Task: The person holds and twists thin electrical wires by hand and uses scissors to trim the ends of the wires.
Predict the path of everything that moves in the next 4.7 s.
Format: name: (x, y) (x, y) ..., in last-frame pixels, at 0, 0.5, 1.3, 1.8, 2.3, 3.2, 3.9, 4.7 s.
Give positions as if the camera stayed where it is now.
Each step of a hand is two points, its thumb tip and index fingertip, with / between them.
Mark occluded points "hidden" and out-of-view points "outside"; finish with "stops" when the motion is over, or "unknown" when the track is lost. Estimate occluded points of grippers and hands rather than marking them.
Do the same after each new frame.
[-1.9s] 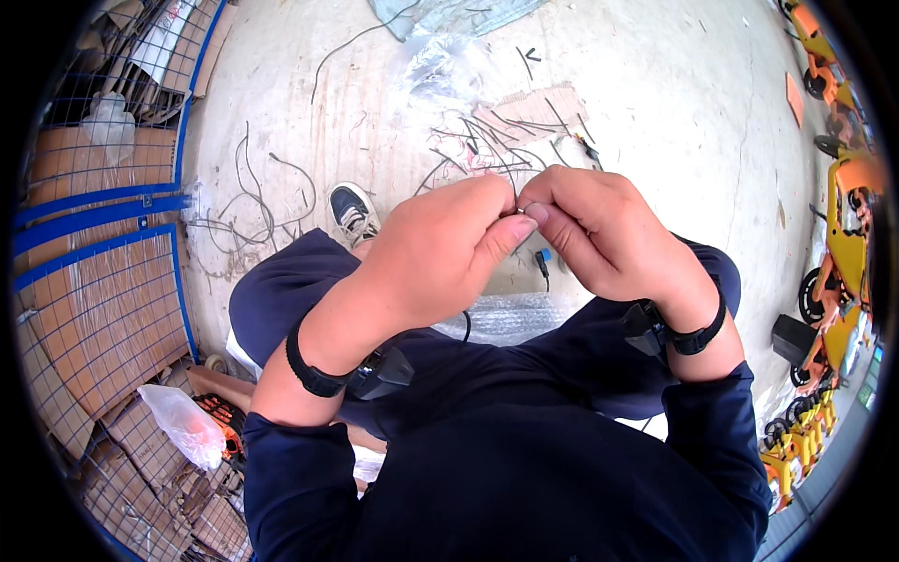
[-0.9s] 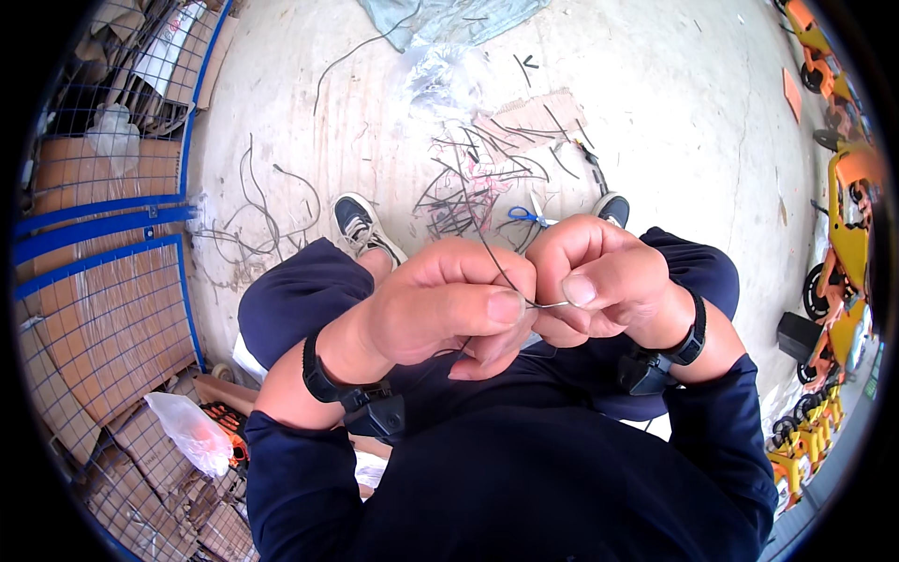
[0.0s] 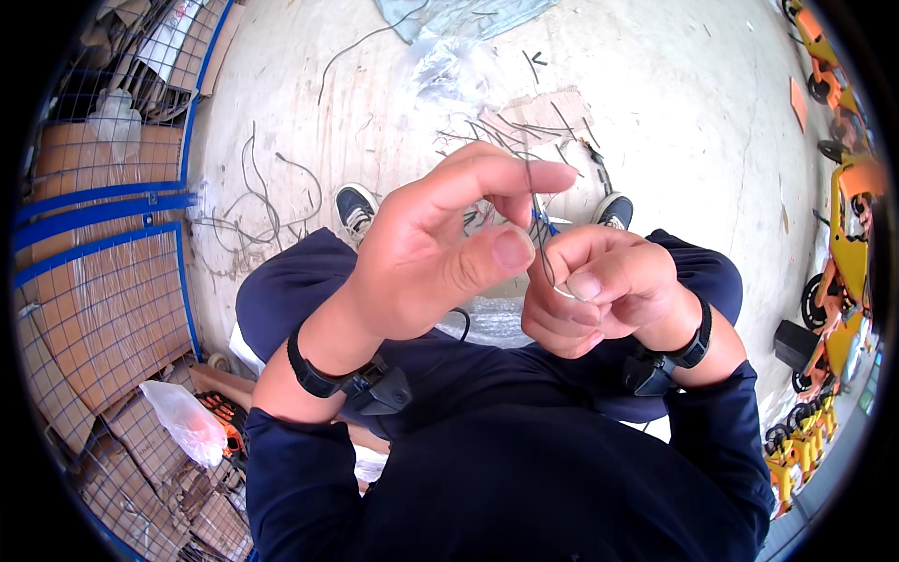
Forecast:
thin black-insulated wire with silver core: (549, 281) (520, 220) (501, 204) (522, 204) (516, 209) (545, 283) (535, 256) (542, 275)
left hand: (527, 254)/(548, 198) (506, 214)/(493, 211) (489, 192)/(460, 213) (518, 195)/(484, 215) (502, 198)/(482, 229) (514, 254)/(487, 309) (509, 256)/(500, 276) (529, 277)/(501, 298)
right hand: (586, 279)/(594, 315) (531, 238)/(539, 209) (517, 225)/(521, 211) (524, 218)/(528, 213) (531, 229)/(533, 226) (593, 270)/(571, 285) (573, 251)/(556, 257) (552, 284)/(543, 280)

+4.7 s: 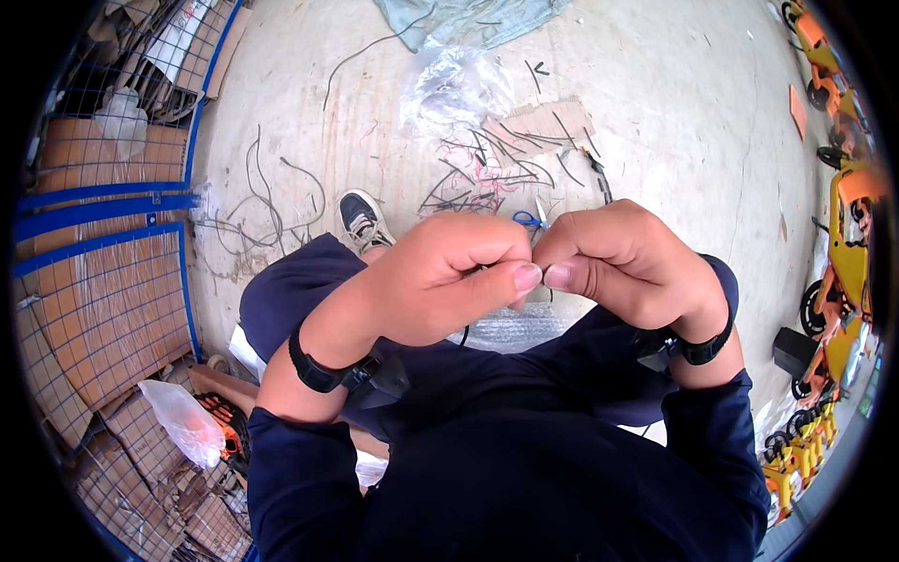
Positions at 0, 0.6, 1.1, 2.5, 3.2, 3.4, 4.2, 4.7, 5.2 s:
thin black-insulated wire with silver core: (544, 275) (544, 281) (537, 256) (539, 270) (543, 287) (534, 273) (529, 220) (530, 240) (540, 300)
left hand: (531, 276)/(505, 298) (512, 290)/(492, 326) (504, 266)/(495, 300) (529, 269)/(504, 291) (499, 293)/(476, 321) (503, 281)/(473, 309) (519, 234)/(489, 247) (523, 250)/(506, 249) (530, 318)/(514, 319)
right hand: (553, 284)/(545, 280) (597, 253)/(568, 289) (593, 244)/(559, 274) (553, 271)/(535, 280) (593, 254)/(578, 294) (581, 246)/(560, 281) (548, 232)/(540, 215) (552, 233)/(551, 239) (550, 288)/(543, 297)

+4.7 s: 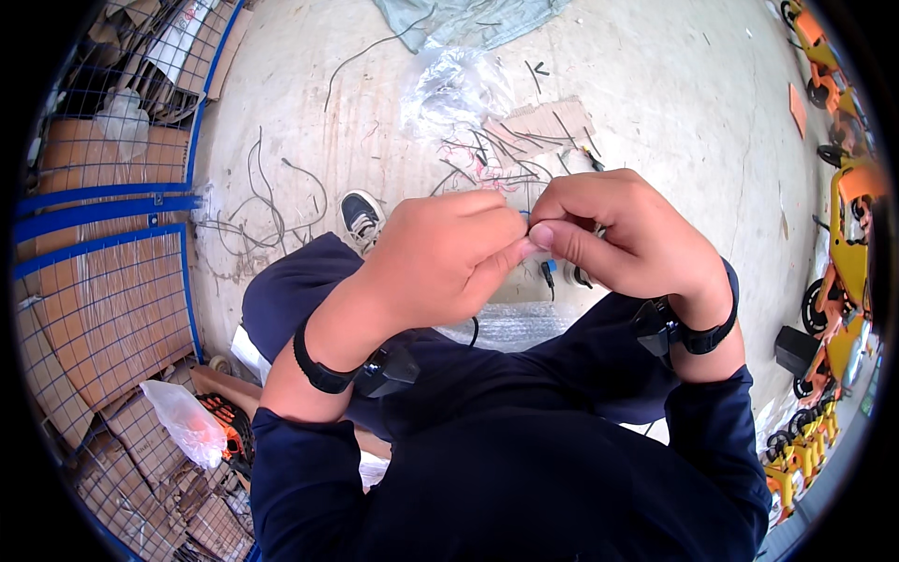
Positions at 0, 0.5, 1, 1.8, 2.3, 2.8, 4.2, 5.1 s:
thin black-insulated wire with silver core: (530, 236) (540, 295) (542, 301) (539, 229) (530, 231) (543, 295) (529, 219) (519, 288)
left hand: (523, 246)/(506, 246) (530, 313)/(514, 315) (510, 335)/(500, 345) (540, 253)/(513, 264) (525, 240)/(506, 257) (526, 286)/(493, 334) (517, 225)/(494, 248) (489, 271)/(426, 339)
right hand: (551, 229)/(551, 235) (549, 283)/(543, 292) (576, 269)/(575, 301) (553, 242)/(550, 256) (542, 250)/(549, 242) (555, 300)/(546, 302) (545, 236)/(540, 231) (570, 262)/(545, 298)

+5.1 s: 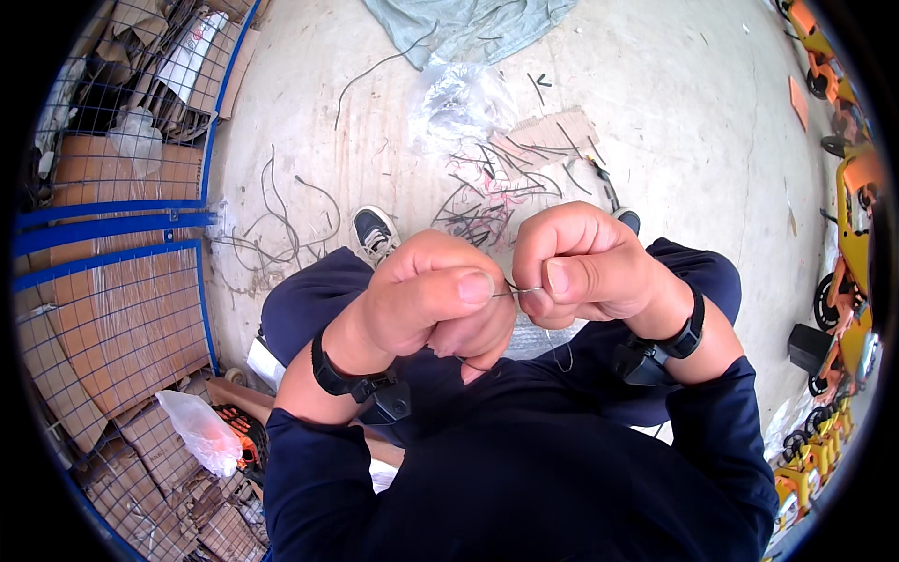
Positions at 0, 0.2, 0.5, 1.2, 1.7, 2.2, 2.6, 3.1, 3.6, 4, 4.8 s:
thin black-insulated wire with silver core: (513, 291) (562, 278) (574, 225) (534, 235) (532, 242) (563, 231) (546, 255) (525, 271) (533, 334) (540, 334) (532, 286)
left hand: (484, 276)/(432, 339) (461, 270)/(420, 335) (495, 251)/(497, 264) (498, 241)/(511, 225) (495, 263)/(500, 255) (510, 258)/(518, 213) (518, 257)/(532, 242) (507, 276)/(509, 266) (508, 335)/(511, 340) (508, 338)/(506, 349) (509, 294)/(519, 283)
right hand: (558, 267)/(537, 300) (592, 259)/(561, 284) (604, 212)/(580, 250) (548, 223)/(540, 250) (550, 245)/(544, 258) (585, 237)/(581, 252) (560, 248)/(552, 261) (536, 282)/(537, 285) (556, 329)/(546, 338) (571, 332)/(563, 339) (551, 293)/(543, 301)

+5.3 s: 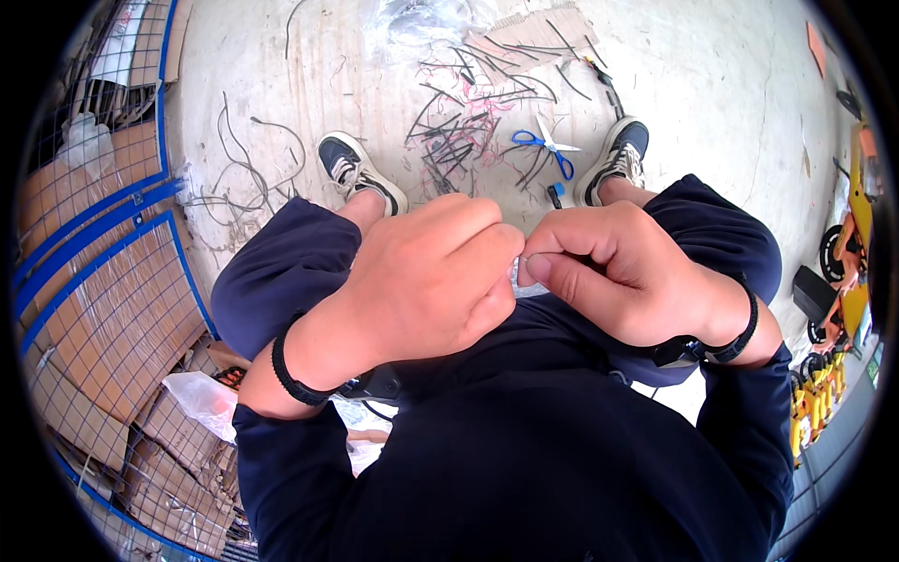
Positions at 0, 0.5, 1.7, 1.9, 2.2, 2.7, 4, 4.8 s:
thin black-insulated wire with silver core: (520, 261) (523, 352) (547, 370) (553, 370) (564, 368) (577, 320) (654, 167) (547, 243)
left hand: (482, 265)/(504, 250) (489, 353)/(478, 357) (487, 367)/(468, 390) (485, 373)/(459, 387) (480, 372)/(456, 384) (481, 323)/(486, 351) (251, 119)/(309, 141) (498, 243)/(523, 232)
right hand: (552, 273)/(538, 277) (557, 355)/(544, 368) (593, 371)/(581, 380) (605, 369)/(593, 378) (628, 374)/(620, 373) (644, 322)/(636, 328) (680, 193)/(653, 207) (577, 238)/(561, 241)

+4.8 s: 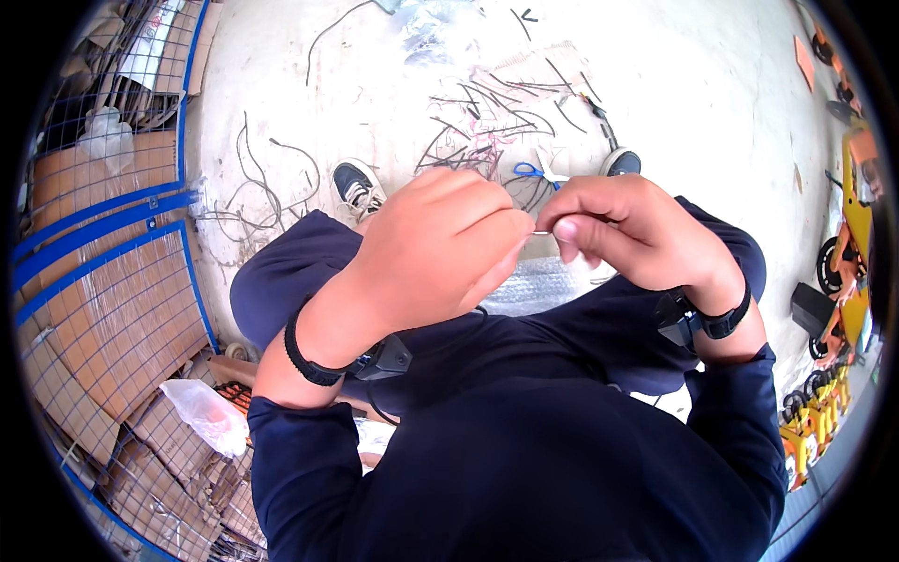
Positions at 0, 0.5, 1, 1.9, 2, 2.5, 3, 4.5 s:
thin black-insulated wire with silver core: (542, 233) (516, 252) (527, 280) (598, 191) (586, 182) (551, 161) (523, 170) (510, 144)
left hand: (501, 235)/(522, 223) (482, 256)/(493, 254) (483, 285)/(490, 291) (410, 177)/(422, 177) (428, 169)/(437, 163) (431, 146)/(462, 74) (476, 198)/(488, 173) (500, 161)/(538, 169)
right hand: (566, 228)/(554, 233) (544, 253)/(533, 252) (566, 274)/(551, 278) (620, 193)/(609, 210) (615, 180)/(599, 201) (576, 156)/(561, 188) (554, 151)/(543, 180) (532, 137)/(526, 130)

